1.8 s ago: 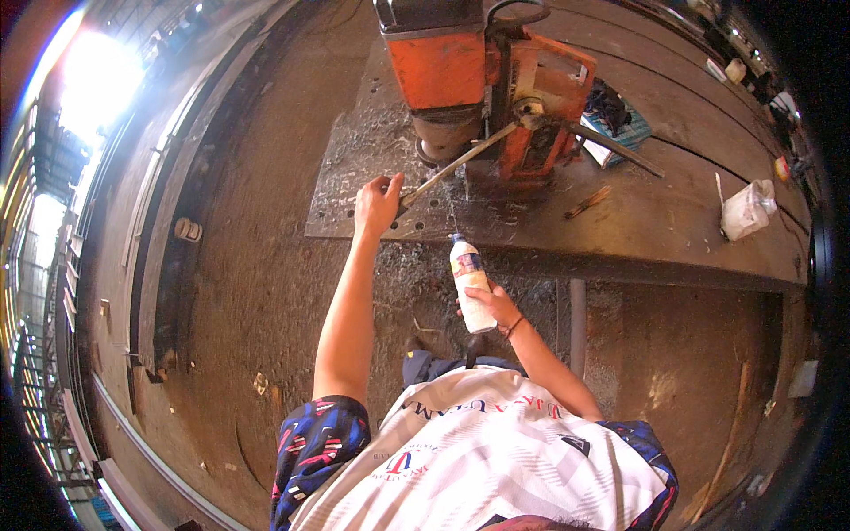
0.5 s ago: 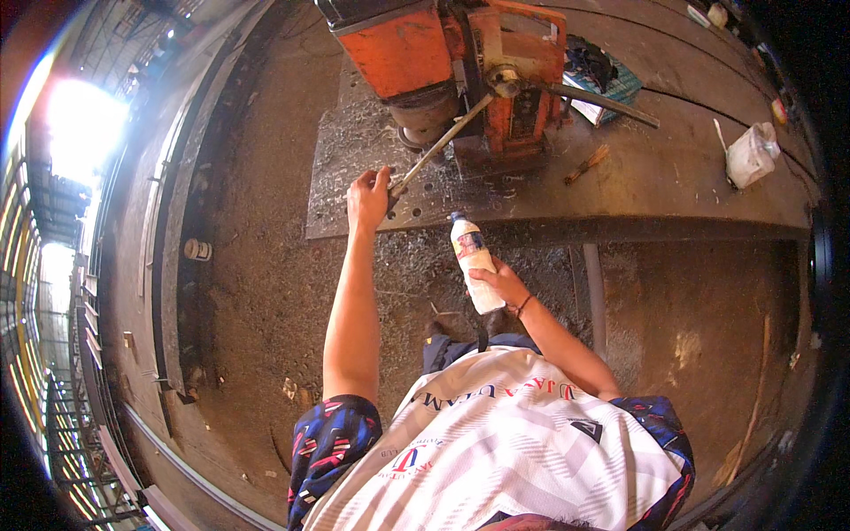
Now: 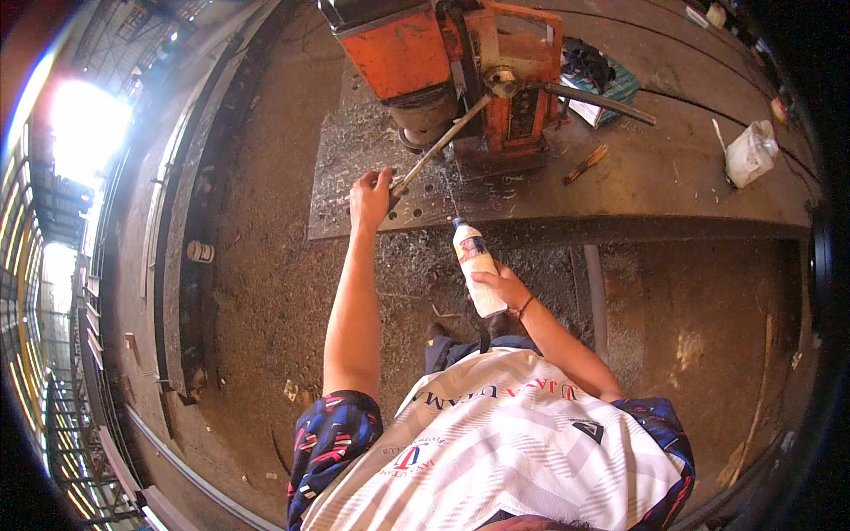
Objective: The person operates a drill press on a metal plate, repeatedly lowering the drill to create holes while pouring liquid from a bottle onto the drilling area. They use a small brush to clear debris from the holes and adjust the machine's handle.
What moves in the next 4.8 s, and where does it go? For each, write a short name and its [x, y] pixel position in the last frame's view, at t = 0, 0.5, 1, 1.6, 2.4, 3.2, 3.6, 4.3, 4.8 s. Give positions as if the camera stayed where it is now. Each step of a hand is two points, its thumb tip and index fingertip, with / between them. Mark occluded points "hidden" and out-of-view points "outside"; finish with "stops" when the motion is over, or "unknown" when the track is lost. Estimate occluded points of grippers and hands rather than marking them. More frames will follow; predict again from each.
drill press feed handle: [442, 142] [431, 155] [429, 147] [435, 144] [439, 140] [439, 137] [436, 142] [460, 141] [464, 150]
left hand: [388, 170]/[384, 180] [319, 205]/[449, 184] [374, 160]/[375, 171] [400, 149]/[396, 166] [412, 182]/[398, 178] [415, 189]/[398, 196] [414, 191]/[399, 197] [435, 188]/[416, 192] [441, 197]/[427, 194]

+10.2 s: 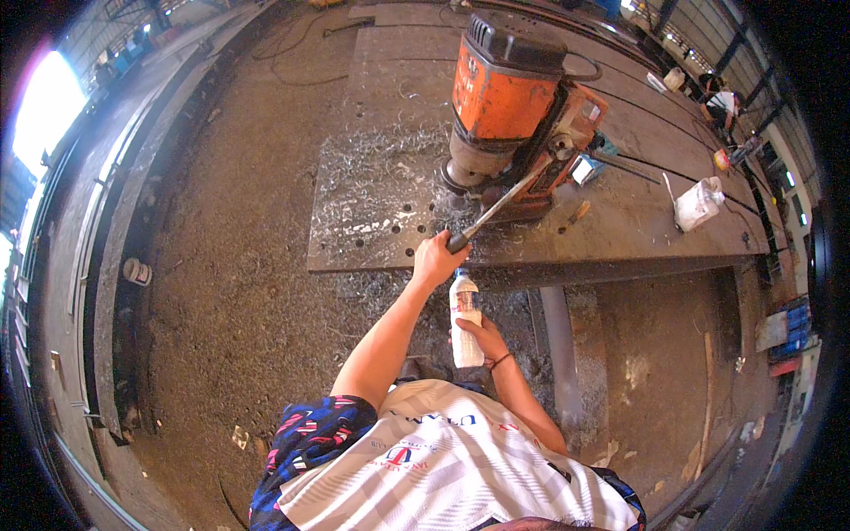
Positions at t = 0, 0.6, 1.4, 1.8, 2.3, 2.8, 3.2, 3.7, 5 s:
plastic bottle of milky coolant: [466, 320] [467, 320] [479, 319] [492, 312] [498, 302] [500, 300] [501, 303] stops
drill press feed handle: [502, 203] [502, 201] [485, 195] [481, 194] [474, 191] [466, 190] [461, 190] stops
left hand: [469, 247]/[451, 242] [468, 246]/[451, 239] [423, 206]/[433, 232] [428, 212]/[425, 237] [430, 212]/[427, 238] [423, 216]/[422, 237] [419, 218]/[418, 238] stops
right hand: [459, 320]/[458, 317] [458, 323]/[459, 316] [468, 325]/[468, 311] [485, 319]/[483, 307] [492, 304]/[487, 298] [496, 303]/[489, 293] [495, 305]/[489, 299] [498, 308]/[490, 302] [503, 306]/[494, 299]

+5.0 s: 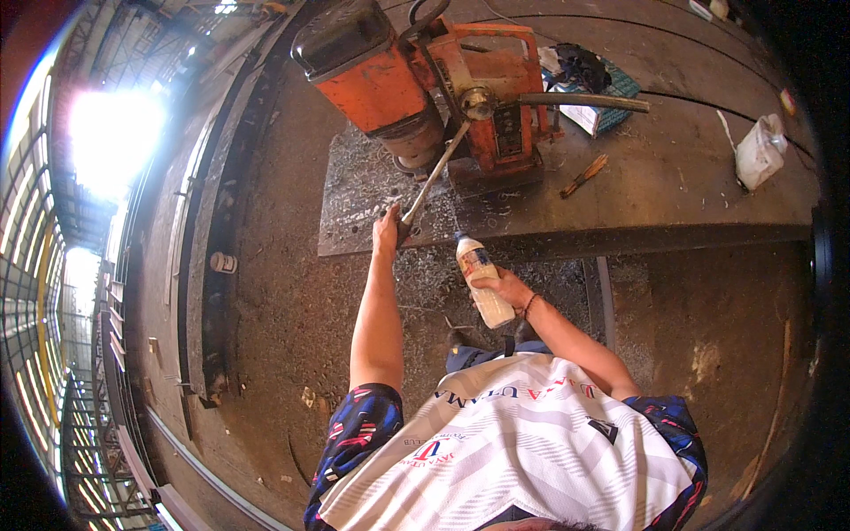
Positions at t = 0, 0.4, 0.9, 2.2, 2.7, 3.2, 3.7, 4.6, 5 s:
drill press feed handle: [437, 170] [437, 171] [440, 169] [451, 166] [449, 172] [450, 170] [452, 171] [460, 168] [460, 171]
left hand: [394, 204]/[403, 219] [395, 205]/[402, 217] [397, 205]/[404, 219] [406, 204]/[412, 220] [406, 203]/[415, 222] [409, 202]/[415, 223] [410, 204]/[420, 219] [410, 203]/[418, 215] [428, 215]/[423, 219]

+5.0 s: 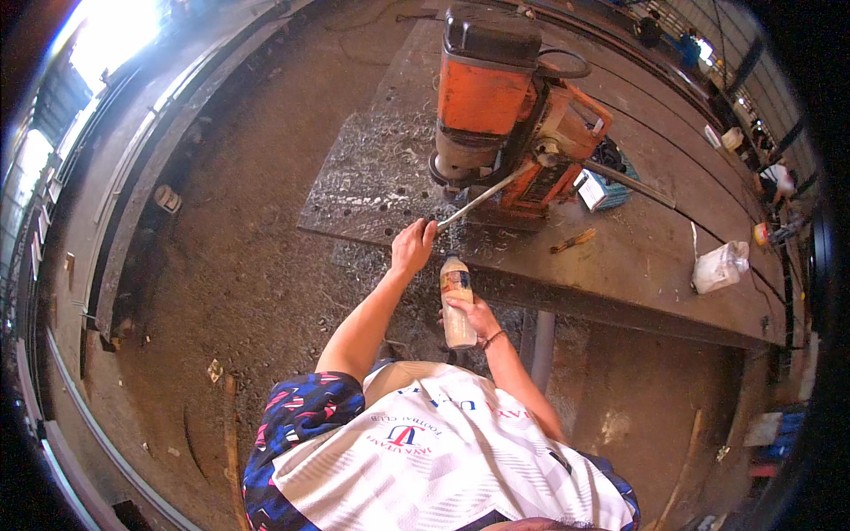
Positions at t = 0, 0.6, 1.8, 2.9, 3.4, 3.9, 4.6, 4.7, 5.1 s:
plastic bottle of milky coolant: [457, 301] [437, 289] [437, 288] [442, 289] stops
left hand: [436, 226]/[426, 227] [449, 239]/[429, 236] stops

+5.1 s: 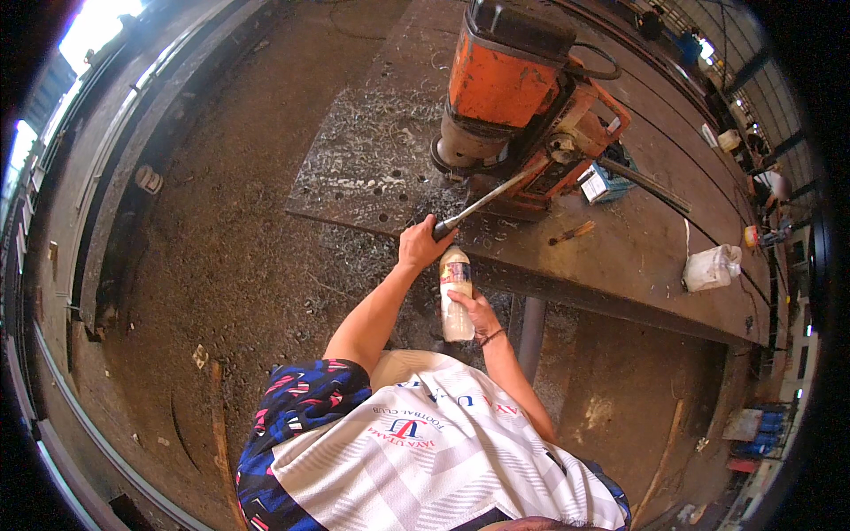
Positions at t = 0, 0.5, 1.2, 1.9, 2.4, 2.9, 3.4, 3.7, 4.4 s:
plastic bottle of milky coolant: [456, 292] [455, 292] [505, 308] [658, 308] [652, 252] [669, 254] stops
drill press feed handle: [487, 198] [489, 199] [474, 160] [591, 172] [518, 195] [521, 201] stops
left hand: [454, 232]/[434, 227] [458, 233]/[436, 229] [420, 181]/[386, 167] [683, 250]/[681, 233] [539, 291]/[543, 264] [533, 288]/[535, 270] [530, 282]/[530, 273] [534, 284]/[532, 276] [537, 285]/[536, 276]
right hand: [451, 293]/[448, 289] [451, 293]/[448, 290] [491, 318]/[488, 308] [641, 297]/[652, 298] [617, 242]/[637, 244] [598, 206]/[601, 207] [566, 108]/[551, 116] [601, 116]/[590, 118] [551, 237]/[557, 234]

